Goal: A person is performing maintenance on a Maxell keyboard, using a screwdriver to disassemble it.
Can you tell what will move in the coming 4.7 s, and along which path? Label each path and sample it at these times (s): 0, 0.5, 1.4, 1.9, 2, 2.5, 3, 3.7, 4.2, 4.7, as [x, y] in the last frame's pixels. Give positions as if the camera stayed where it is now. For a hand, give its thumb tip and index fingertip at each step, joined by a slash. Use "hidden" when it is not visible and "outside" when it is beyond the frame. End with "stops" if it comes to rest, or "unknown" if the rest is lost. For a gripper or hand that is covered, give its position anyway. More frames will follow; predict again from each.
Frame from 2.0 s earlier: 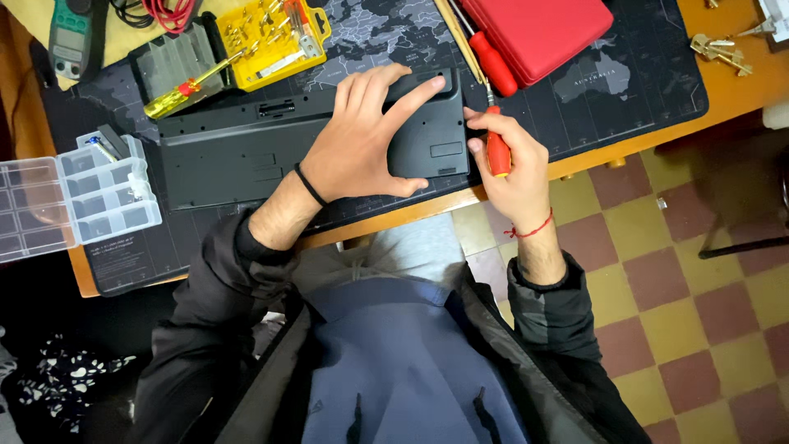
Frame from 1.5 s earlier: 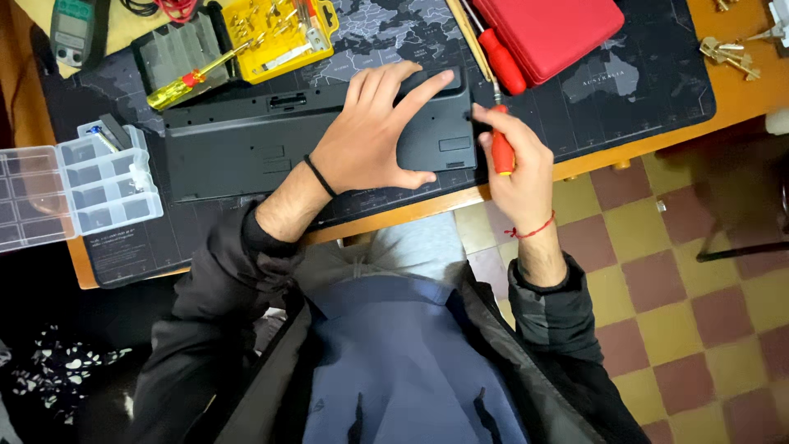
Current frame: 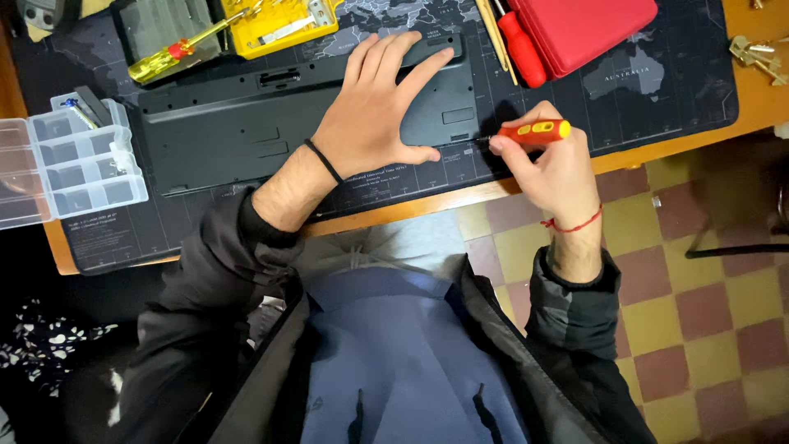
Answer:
red and yellow screwdriver: [530, 133] [515, 137] [496, 185] [492, 191] [494, 190] [500, 192] [502, 192] [515, 175] [494, 195] [512, 189]
right hand: [496, 137]/[501, 136] [485, 144]/[505, 134] [472, 175]/[489, 160] [474, 197]/[485, 162] [482, 189]/[486, 161] [488, 191]/[494, 167] [491, 191]/[496, 164] [502, 171]/[497, 149] [474, 207]/[487, 164] [489, 177]/[499, 161]

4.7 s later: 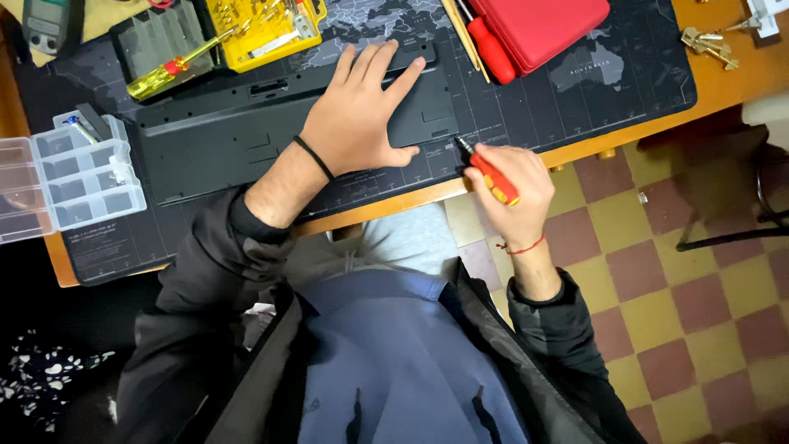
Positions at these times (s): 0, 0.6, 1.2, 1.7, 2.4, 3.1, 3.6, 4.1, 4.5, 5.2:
red and yellow screwdriver: [491, 176] [516, 124] [509, 135] [499, 140] [490, 156] [487, 143] [476, 175] [465, 182] [461, 184] [501, 163]
left hand: [413, 153]/[420, 63] [415, 155]/[420, 62] [417, 155]/[421, 61] [417, 154]/[420, 61] [417, 156]/[418, 62] [427, 144]/[413, 45] [428, 144]/[414, 45] [430, 144]/[415, 44] [430, 144]/[412, 44] [421, 158]/[416, 49]
right hand: [468, 166]/[476, 151] [489, 127]/[497, 123] [483, 137]/[492, 130] [476, 142]/[494, 138] [466, 156]/[482, 149] [474, 152]/[486, 138] [475, 157]/[477, 163] [439, 204]/[458, 162] [439, 203]/[461, 169] [476, 160]/[493, 149]

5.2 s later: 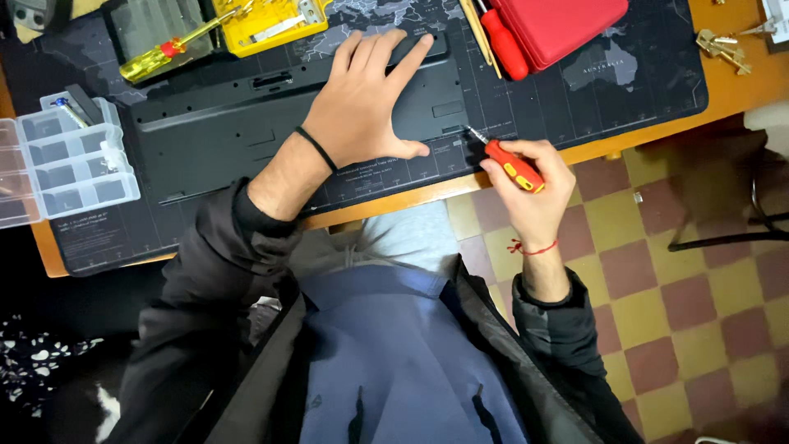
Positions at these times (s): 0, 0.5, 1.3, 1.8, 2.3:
red and yellow screwdriver: [509, 163] [497, 155] [474, 134] [477, 178] [482, 179]
left hand: [426, 154]/[427, 41] [430, 144]/[425, 45] stops
right hand: [484, 159]/[502, 148] [473, 148]/[480, 142] [462, 139]/[463, 129] [462, 166]/[470, 160] [462, 167]/[478, 169]

